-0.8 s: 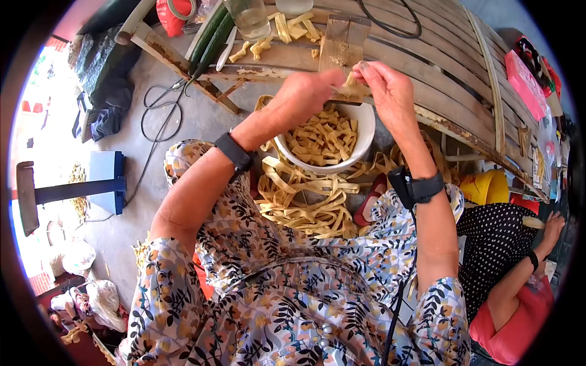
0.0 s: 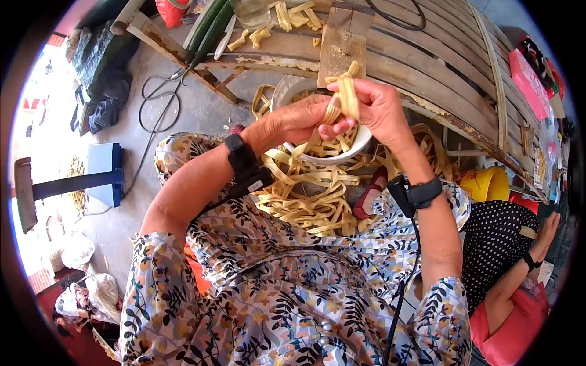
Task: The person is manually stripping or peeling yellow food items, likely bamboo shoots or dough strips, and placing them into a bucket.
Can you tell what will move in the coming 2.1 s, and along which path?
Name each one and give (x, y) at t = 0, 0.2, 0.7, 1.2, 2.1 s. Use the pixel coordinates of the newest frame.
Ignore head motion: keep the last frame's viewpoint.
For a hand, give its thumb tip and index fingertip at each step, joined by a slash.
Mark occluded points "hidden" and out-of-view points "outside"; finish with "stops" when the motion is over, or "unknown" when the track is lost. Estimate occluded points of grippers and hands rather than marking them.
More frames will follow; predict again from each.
long flat yellow food strip: (346, 99) (344, 102) (346, 109) (368, 83) (374, 82)
left hand: (341, 101)/(352, 121) (350, 102)/(357, 109) (350, 94)/(344, 96) (353, 83)/(361, 98) (339, 95)/(345, 114)
right hand: (342, 98)/(331, 90) (336, 108)/(336, 89) (344, 104)/(341, 100) (388, 76)/(382, 74) (367, 91)/(360, 87)

